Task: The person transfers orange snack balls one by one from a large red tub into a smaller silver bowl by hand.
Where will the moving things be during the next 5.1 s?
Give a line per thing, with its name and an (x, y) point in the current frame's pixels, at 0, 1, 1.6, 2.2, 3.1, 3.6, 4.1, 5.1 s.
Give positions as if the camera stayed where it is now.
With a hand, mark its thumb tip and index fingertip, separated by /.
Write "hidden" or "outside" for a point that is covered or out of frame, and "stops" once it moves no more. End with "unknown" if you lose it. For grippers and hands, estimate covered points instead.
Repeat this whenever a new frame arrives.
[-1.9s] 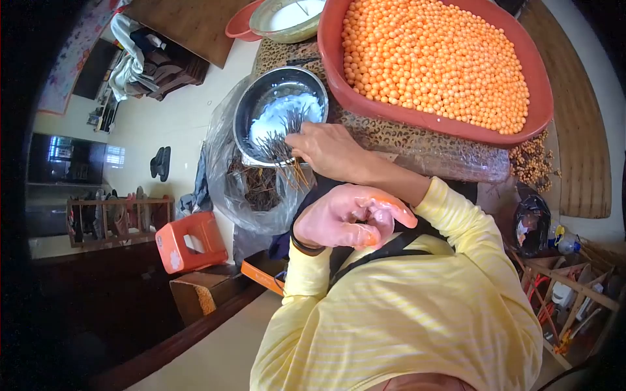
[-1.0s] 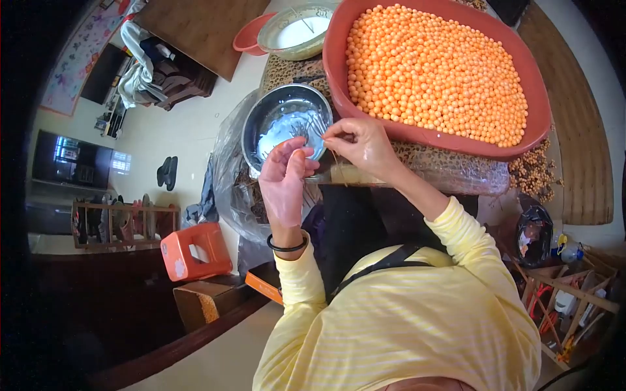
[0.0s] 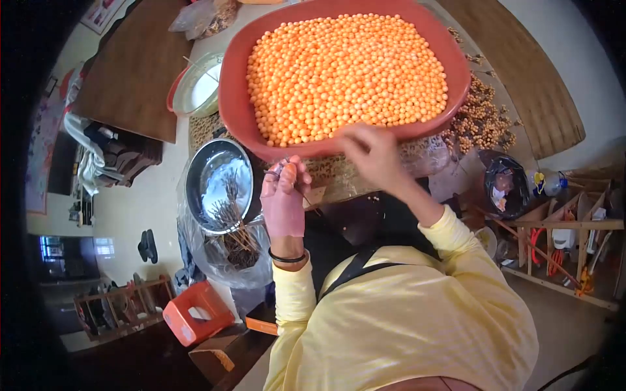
dark branched stem sprig: (290, 178) (305, 164) (311, 169) (319, 168) (316, 166) (305, 162) (307, 162) (315, 167)
small orange ball: hidden hidden hidden (349, 147) (339, 158) (326, 155) (321, 157) (338, 168)
left hand: (290, 167)/(290, 158) (315, 162)/(315, 157) (321, 166)/(321, 162) (329, 166)/(329, 164) (327, 162)/(327, 160) (316, 158)/(317, 157) (315, 159)/(317, 158) (326, 163)/(327, 164)
right hand: (342, 144)/(338, 137) (374, 67)/(378, 68) (385, 81)/(391, 78) (355, 145)/(350, 145) (346, 155)/(341, 158) (332, 154)/(328, 155) (327, 160)/(329, 158) (378, 83)/(380, 81)

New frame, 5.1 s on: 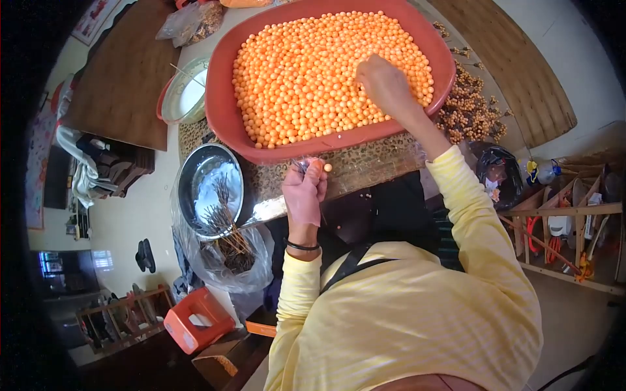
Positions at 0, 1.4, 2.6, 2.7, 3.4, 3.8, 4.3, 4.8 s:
dark branched stem sprig: (304, 167) (307, 163) (302, 164) (304, 163) (315, 160) (309, 160) (313, 165) (316, 163)
small orange ball: (328, 167) (330, 165) (326, 167) (328, 167) (339, 158) (337, 165) (345, 166) (349, 164)
small orange ball: hidden (339, 141) (316, 153) (317, 152) (332, 145) (333, 155) (341, 158) (344, 157)
right hand: (363, 81)/(365, 78) (346, 142)/(342, 143) (321, 155)/(320, 155) (323, 155)/(321, 155) (336, 148)/(335, 147) (336, 156)/(336, 155) (350, 125)/(351, 123) (335, 91)/(336, 89)

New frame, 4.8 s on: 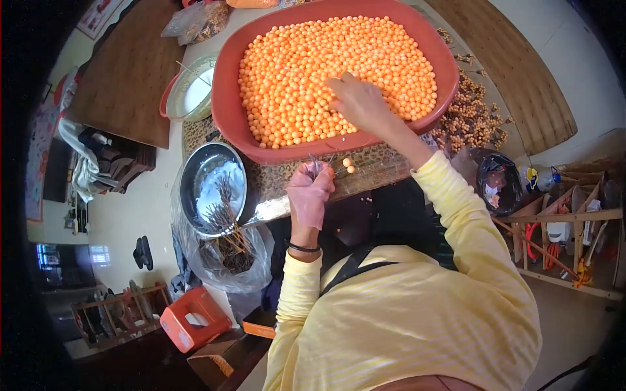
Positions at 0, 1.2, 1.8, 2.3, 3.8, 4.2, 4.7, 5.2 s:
dark branched stem sprig: (318, 167) (317, 167) (314, 165) (312, 166) (305, 166) (304, 166) (304, 166) (308, 162)
small orange ball: (351, 169) (352, 169) (349, 164) (348, 171) (340, 177) (339, 177) (340, 176) (337, 164)
small orange ball: (346, 162) (347, 162) (344, 157) (342, 165) (337, 167) (336, 167) (335, 170) (332, 156)
small orange ball: hidden (345, 146) (358, 131) (335, 153) (325, 150) (322, 152) (320, 155) (325, 147)
left hand: (328, 168)/(325, 165) (329, 168)/(326, 165) (325, 166)/(324, 163) (324, 166)/(325, 163) (315, 160)/(318, 159) (314, 161)/(319, 161) (313, 160)/(317, 159) (314, 165)/(313, 163)
right hand: (339, 96)/(340, 94) (346, 137)/(345, 140) (361, 130)/(367, 131) (343, 157)/(340, 157) (329, 152)/(328, 155) (328, 153)/(327, 157) (325, 157)/(324, 161) (331, 146)/(328, 150)

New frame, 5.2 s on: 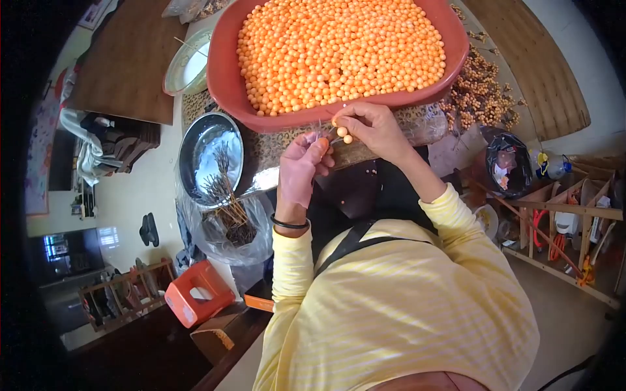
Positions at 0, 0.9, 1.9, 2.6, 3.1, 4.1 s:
small orange ball: (347, 139) (354, 153) (357, 158) stops
small orange ball: (342, 131) (354, 146) stops
small orange ball: (335, 122) (333, 123) (327, 120) (323, 120) stops
right hand: (342, 121)/(339, 125) (342, 120)/(340, 123) (341, 131)/(337, 132) (339, 134)/(339, 137) (339, 135)/(341, 140) (335, 132)/(336, 135)

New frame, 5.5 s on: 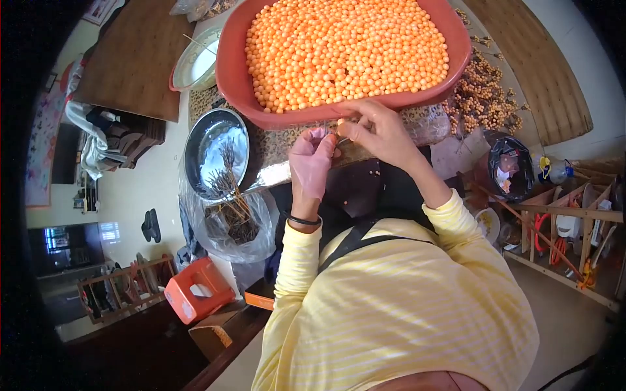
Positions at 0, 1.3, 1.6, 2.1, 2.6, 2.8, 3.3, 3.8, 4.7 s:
small orange ball: hidden (348, 139) (354, 140) (361, 138) (360, 143) (359, 143) (358, 146) (358, 153) (355, 149)
small orange ball: hidden (348, 133) (353, 135) (360, 133) (358, 137) (357, 139) (356, 142) (356, 148) (355, 143)
small orange ball: (341, 122) (345, 127) (350, 127) (355, 125) hidden hidden hidden hidden (353, 134)
small orange ball: hidden (339, 135) (345, 136) (352, 133) (351, 137) (350, 137) (349, 140) (346, 147) (348, 141)
small orange ball: hidden hidden hidden (357, 66) (343, 127) (343, 124) (340, 128) stops
right hand: (350, 123)/(346, 114) (358, 106)/(357, 101) (349, 73)/(352, 71) (360, 69)/(357, 68) (348, 128)/(345, 126) (350, 126)/(346, 124) (345, 130)/(343, 129) (342, 138)/(342, 140) (443, 60)/(463, 44)

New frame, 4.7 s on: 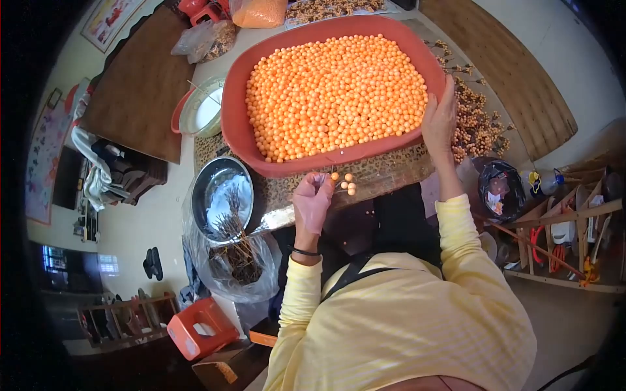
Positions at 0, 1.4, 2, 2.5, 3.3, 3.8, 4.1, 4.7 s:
right hand: (429, 97)/(447, 78) (450, 82)/(458, 70) (446, 95)/(459, 82) (403, 100)/(403, 90) (375, 113)/(372, 111) (349, 176)/(347, 174) (346, 181)/(344, 180) (353, 166)/(349, 167)

